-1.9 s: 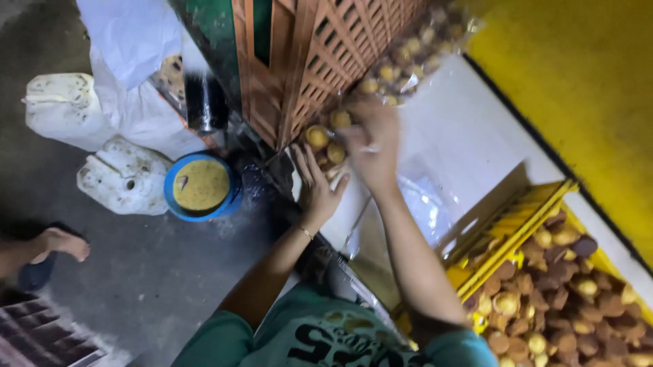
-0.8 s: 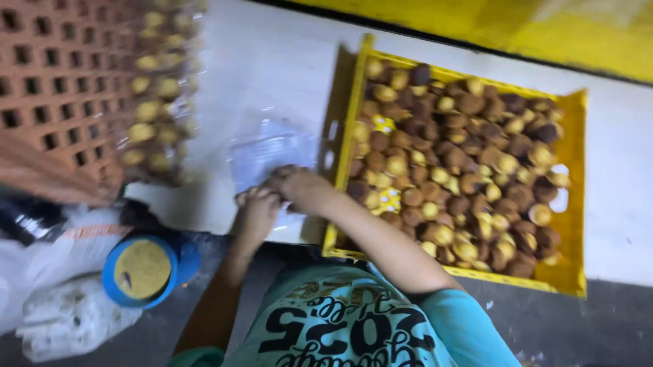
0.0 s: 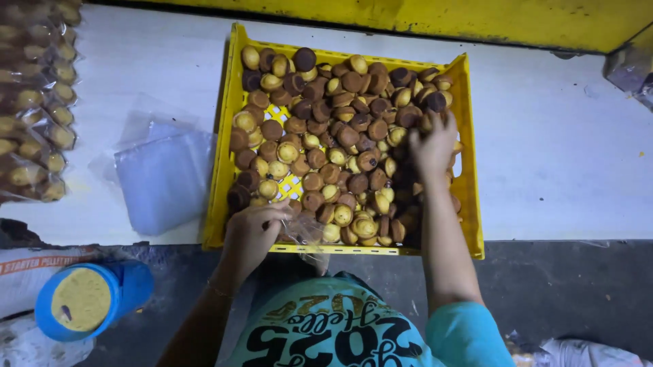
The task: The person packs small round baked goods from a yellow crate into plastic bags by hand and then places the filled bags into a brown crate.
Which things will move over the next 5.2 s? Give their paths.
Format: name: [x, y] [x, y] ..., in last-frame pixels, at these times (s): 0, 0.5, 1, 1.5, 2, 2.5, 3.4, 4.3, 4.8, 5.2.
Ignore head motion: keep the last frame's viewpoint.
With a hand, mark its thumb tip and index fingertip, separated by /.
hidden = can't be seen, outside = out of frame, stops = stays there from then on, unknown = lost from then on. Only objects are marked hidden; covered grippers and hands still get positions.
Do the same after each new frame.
clear plastic cake bag: [304, 236] [296, 232] [297, 209] [314, 195] [340, 181] [351, 176] [149, 164] hidden hidden hidden
clear plastic cake bag: hidden hidden hidden hidden hidden hidden hidden [185, 190] [288, 201] [309, 207]
handful of small round cakes: [428, 122] [394, 128] [358, 129] [323, 178] [342, 176] [351, 176] [151, 168] hidden hidden hidden
left hand: [281, 219]/[290, 218] [263, 231]/[281, 224] [260, 207]/[278, 198] [304, 186]/[330, 169] [326, 172]/[351, 149] [341, 175]/[360, 150] [101, 156]/[110, 147] [210, 203]/[212, 201] [259, 218]/[259, 225] [288, 218]/[305, 217]
right hand: [415, 131]/[429, 111] [384, 139]/[394, 119] [349, 149]/[362, 117] [316, 201]/[308, 175] [339, 200]/[337, 176] [366, 181]/[362, 188] [163, 157]/[177, 148] [187, 204]/[172, 186] [314, 164]/[310, 164] [451, 120]/[466, 108]

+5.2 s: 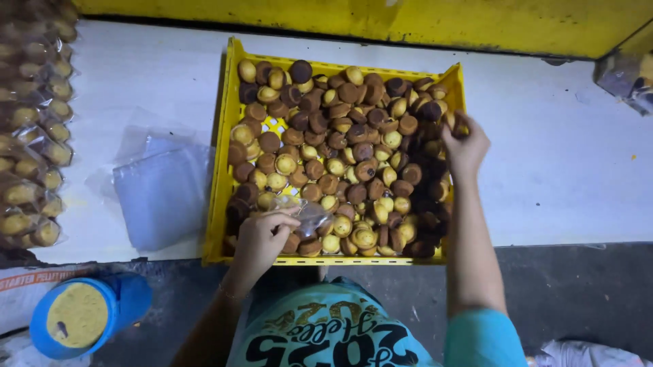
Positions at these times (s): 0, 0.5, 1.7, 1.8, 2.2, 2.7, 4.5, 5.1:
clear plastic cake bag: [306, 216] [272, 230] [332, 195] [330, 193] [336, 190] [332, 185] [103, 4] [98, 8]
handful of small round cakes: [454, 123] [412, 109] [379, 118] [334, 169] [337, 179] [332, 185] [105, 4] [98, 9]
left hand: [285, 228]/[302, 226] [233, 241]/[251, 234] [312, 185]/[326, 172] [312, 178]/[328, 153] [319, 190]/[336, 163] [322, 186]/[329, 150] [153, 26]/outside [180, 195]/[172, 186]
right hand: [443, 125]/[457, 113] [404, 130]/[414, 97] [361, 131]/[384, 93] [333, 189]/[327, 160] [335, 195]/[322, 188] [344, 197]/[337, 179] [373, 226]/[373, 218] [178, 187]/[163, 180]

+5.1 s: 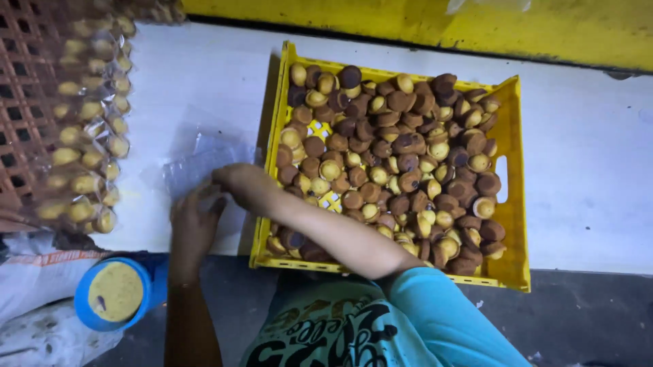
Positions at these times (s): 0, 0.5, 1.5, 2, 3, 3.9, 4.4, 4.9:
clear plastic cake bag: [204, 183] [326, 230] [305, 229] [334, 196] [379, 187] [286, 137] [225, 115] [151, 9]
handful of small round cakes: hidden [389, 159] [403, 87] [349, 179] [376, 187] [286, 137] [224, 115] [155, 12]
left hand: [227, 197]/[218, 187] [290, 217]/[297, 205] [277, 213]/[299, 202] [339, 183]/[360, 165] [354, 195]/[373, 164] [277, 138]/[299, 106] [239, 104]/[240, 107] [170, 14]/outside
right hand: [224, 188]/[211, 181] [377, 181]/[373, 174] [389, 102]/[425, 80] [350, 201]/[337, 175] [447, 173]/[450, 161] [317, 128]/[313, 123] [259, 128]/[246, 112] [387, 188]/[388, 180]

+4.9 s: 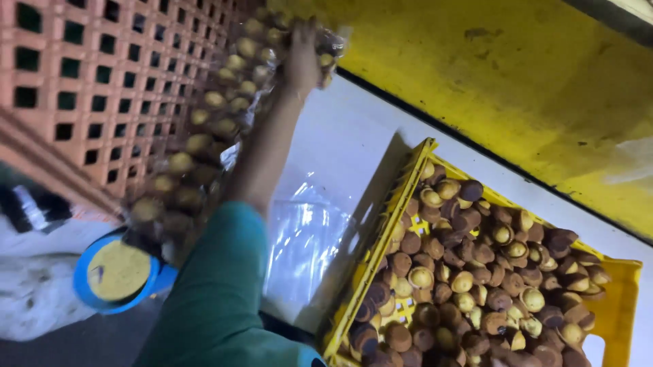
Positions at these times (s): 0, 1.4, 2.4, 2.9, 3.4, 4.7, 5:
clear plastic cake bag: [318, 53] [310, 64] stops
clear plastic cake bag: hidden [286, 229] outside [393, 361] outside outside outside
handful of small round cakes: hidden hidden hidden [504, 245] [463, 229] [501, 233] [512, 244]
left hand: [323, 56]/[318, 32] [319, 206]/[321, 198] [412, 323]/[403, 326] [361, 327]/[380, 327] [361, 344]/[382, 348] [368, 326]/[391, 331] [407, 354]/[430, 351]
right hand: [496, 340]/[497, 330] [430, 284]/[426, 278] [424, 360]/[412, 353] [483, 245]/[500, 234] [444, 230]/[474, 225] [473, 238]/[521, 226] [486, 244]/[532, 243]

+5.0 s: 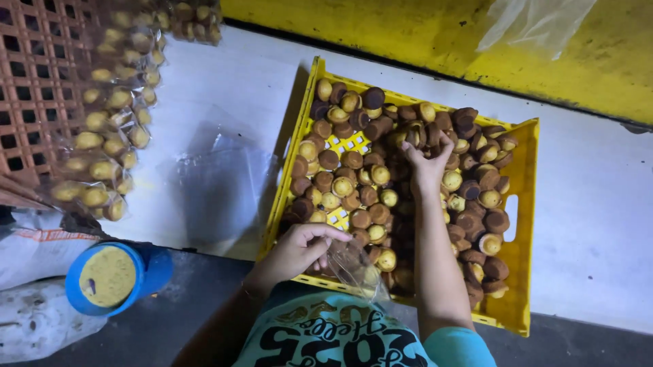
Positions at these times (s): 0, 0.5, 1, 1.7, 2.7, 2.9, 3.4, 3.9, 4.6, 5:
clear plastic cake bag: [355, 268] [376, 281] [375, 262] [321, 231] [342, 219] [331, 208] [217, 55] [189, 38] stops
clear plastic cake bag: hidden hidden hidden hidden hidden hidden hidden hidden [296, 243] [327, 267]
handful of small round cakes: [421, 138] [474, 130] [428, 155] [322, 226] [330, 211] [331, 208] [220, 57] [189, 38] stops
left hand: [327, 244]/[348, 237] [346, 259]/[364, 248] [349, 232]/[368, 220] [296, 238]/[324, 208] [338, 236]/[362, 193] [314, 198]/[332, 189] [209, 50]/[208, 48] [240, 177]/[238, 159] [264, 232]/[265, 237] [297, 256]/[309, 251]
right hand: [405, 147]/[442, 133] [453, 133]/[493, 124] [412, 172]/[452, 138] [334, 208]/[336, 214] [344, 230]/[349, 220] [337, 217]/[347, 193] [390, 201]/[389, 200] [375, 218]/[375, 216] [287, 199]/[287, 196] [379, 207]/[388, 190]

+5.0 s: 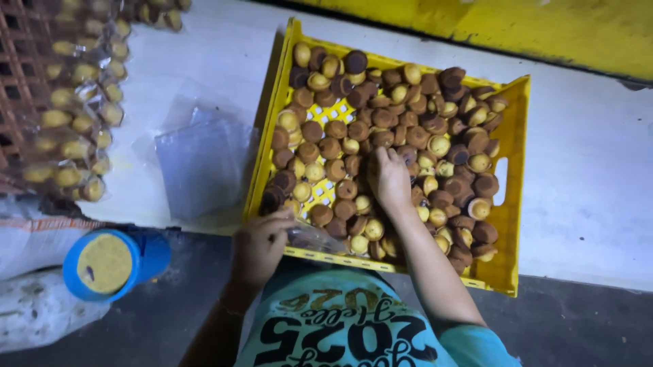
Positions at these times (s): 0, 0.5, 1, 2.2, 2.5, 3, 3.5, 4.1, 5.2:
clear plastic cake bag: [314, 238] [286, 224] [249, 203] [342, 173] [345, 165] [345, 134] [294, 110] [176, 32] [160, 25]
handful of small round cakes: [382, 149] [440, 122] [405, 102] [343, 166] [345, 165] [346, 136] [295, 112] [182, 36] [160, 25]
left hand: [284, 228]/[295, 222] [254, 224]/[271, 219] [225, 206]/[246, 207] [331, 181]/[352, 150] [325, 174]/[337, 140] [326, 146]/[343, 111] [282, 84]/[290, 74] [173, 23]/outside [267, 194]/[265, 192]
right hand: [370, 176]/[378, 159] [427, 132]/[443, 120] [393, 117]/[417, 102] [362, 153]/[356, 156] [367, 115]/[378, 104] [419, 111]/[425, 105] [304, 116]/[315, 110] [374, 184]/[373, 184] [318, 171]/[319, 177]

